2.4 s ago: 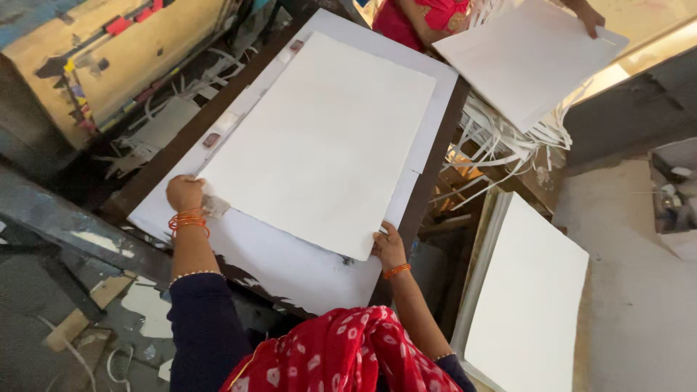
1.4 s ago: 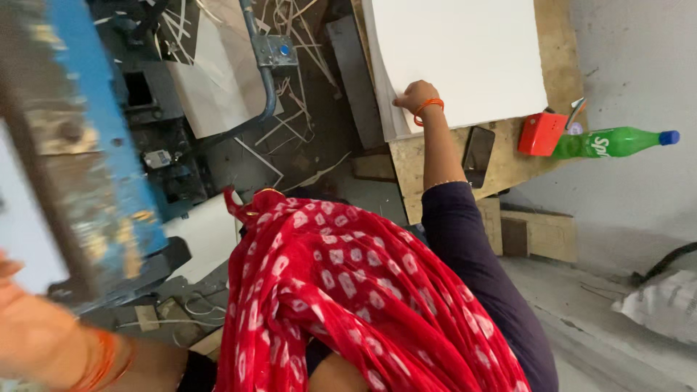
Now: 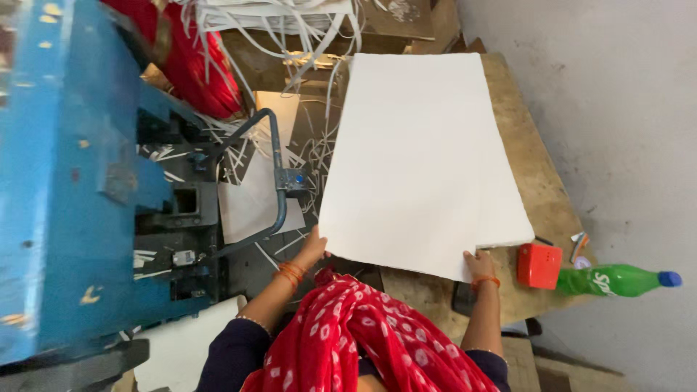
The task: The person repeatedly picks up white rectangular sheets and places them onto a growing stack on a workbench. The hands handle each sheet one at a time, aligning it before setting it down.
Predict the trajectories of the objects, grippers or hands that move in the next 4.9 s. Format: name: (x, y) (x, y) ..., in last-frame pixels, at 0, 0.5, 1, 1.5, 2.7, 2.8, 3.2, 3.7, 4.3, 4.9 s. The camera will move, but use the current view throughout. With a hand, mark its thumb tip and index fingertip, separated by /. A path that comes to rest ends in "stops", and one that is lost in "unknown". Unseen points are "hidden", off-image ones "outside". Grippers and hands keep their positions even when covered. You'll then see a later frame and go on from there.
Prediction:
white paper sheet: (405, 163) (178, 89) outside outside stops
white paper sheet: (505, 212) (505, 212) (505, 212) (505, 212) (425, 148) (427, 150) (410, 162) (310, 126) (51, 143) (26, 176)
left hand: (327, 229)/(327, 219) (123, 173)/(126, 160) (20, 254)/(15, 265) outside (394, 217)/(398, 218) (393, 218)/(397, 213) (316, 232)/(318, 224) (220, 199)/(226, 181) (14, 244)/(2, 251) outside
right hand: (461, 243)/(468, 242) (367, 167)/(366, 152) (213, 195)/(214, 185) (320, 171)/(329, 166) (369, 209)/(383, 207) (378, 202)/(385, 203) (455, 230)/(469, 224) (404, 194)/(408, 176) (208, 176)/(207, 162) (198, 205)/(205, 193)

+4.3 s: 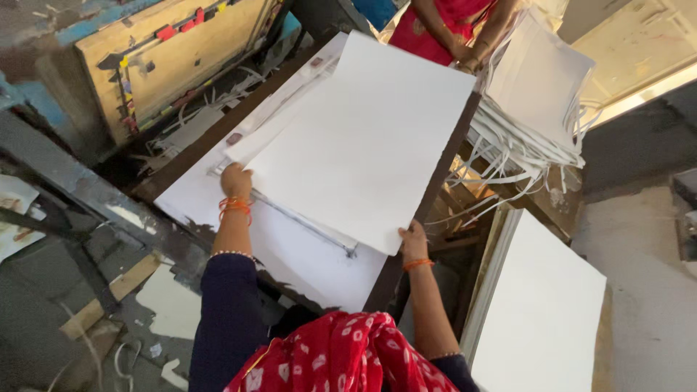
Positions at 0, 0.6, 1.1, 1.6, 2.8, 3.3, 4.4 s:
white paper sheet: (365, 142) (328, 143) (312, 129) stops
white paper sheet: (539, 310) (539, 310) (539, 310) (538, 324) (494, 317) (460, 206) (535, 86)
left hand: (258, 161)/(246, 159) (225, 162)/(213, 162) (187, 139)/(156, 117) (355, 235)/(355, 216) (407, 314)/(412, 310) (378, 212)/(384, 200) (194, 144)/(159, 129)
right hand: (398, 223)/(401, 212) (372, 233)/(375, 226) (467, 321)/(475, 337) (457, 344)/(472, 358) outside (480, 322)/(487, 309) (459, 295)/(470, 299)

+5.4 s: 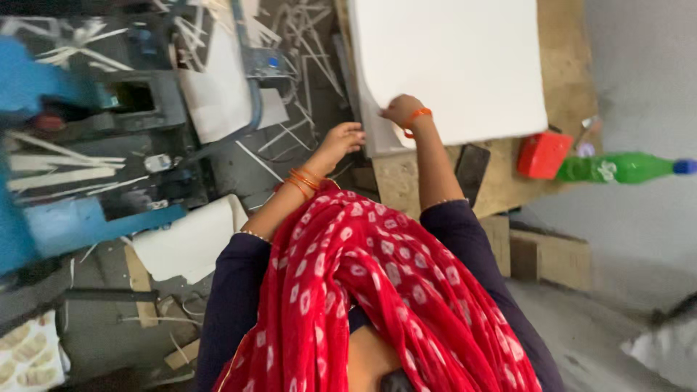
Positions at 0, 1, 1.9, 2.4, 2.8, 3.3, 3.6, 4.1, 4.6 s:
white paper sheet: (449, 54) (358, 39) outside outside stops
white paper sheet: hidden hidden outside outside (423, 3) (434, 68) (436, 52) (436, 55) (401, 25)
left hand: (367, 126)/(368, 116) (262, 112)/(266, 103) outside outside outside (349, 130)/(353, 122) (388, 125)/(392, 127) (358, 129)/(359, 121) (327, 126)/(337, 120)
right hand: (363, 109)/(385, 116) (428, 139)/(435, 129) (167, 73)/(168, 58) (350, 64)/(375, 56) (361, 99)/(384, 88) (354, 114)/(371, 109) (350, 115)/(369, 107) (357, 118)/(370, 114) (451, 115)/(471, 107)

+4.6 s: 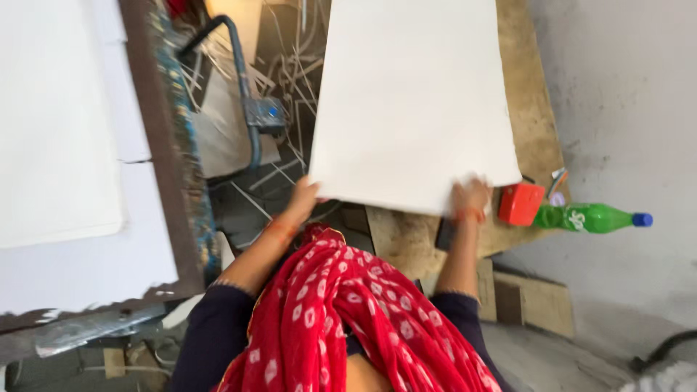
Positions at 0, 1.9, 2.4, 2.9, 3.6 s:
white paper sheet: (401, 93) hidden hidden hidden outside
white paper sheet: hidden (429, 111) (431, 117) (388, 83) outside
left hand: (328, 176)/(338, 170) (134, 191)/(122, 175) (385, 175)/(383, 165) (305, 173)/(311, 166) outside
right hand: (444, 170)/(461, 162) (366, 158)/(380, 153) (360, 158)/(373, 152) (442, 182)/(458, 174) (295, 54)/(287, 39)

